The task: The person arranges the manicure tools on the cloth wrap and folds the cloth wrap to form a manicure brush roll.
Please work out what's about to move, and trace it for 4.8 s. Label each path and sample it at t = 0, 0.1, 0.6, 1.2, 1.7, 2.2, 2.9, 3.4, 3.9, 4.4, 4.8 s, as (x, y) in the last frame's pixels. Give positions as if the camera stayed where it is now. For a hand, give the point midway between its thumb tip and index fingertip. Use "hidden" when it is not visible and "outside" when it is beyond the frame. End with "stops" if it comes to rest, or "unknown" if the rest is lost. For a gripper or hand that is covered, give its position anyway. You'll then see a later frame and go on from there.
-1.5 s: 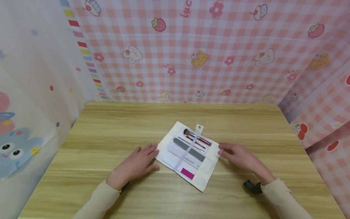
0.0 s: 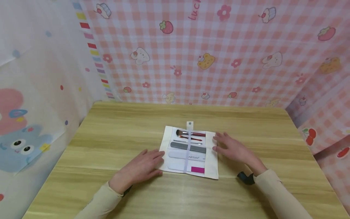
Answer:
left hand: (161, 166) (164, 164) (173, 166) (176, 167) (176, 164) (175, 159) (176, 149) (177, 146) (175, 153) (172, 154) (172, 152)
right hand: (210, 141) (210, 143) (205, 159) (204, 172) (204, 166) (205, 160) (207, 153) (208, 150) (209, 148) (208, 151) (209, 156)

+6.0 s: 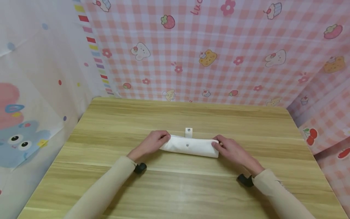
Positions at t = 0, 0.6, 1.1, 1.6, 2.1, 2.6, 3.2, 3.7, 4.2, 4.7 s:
left hand: (170, 137) (171, 133) (173, 135) (178, 142) (179, 146) (180, 146) stops
right hand: (210, 142) (209, 138) (207, 138) (207, 139) (203, 133) (189, 130) (188, 136) (188, 142) (188, 144) (188, 147)

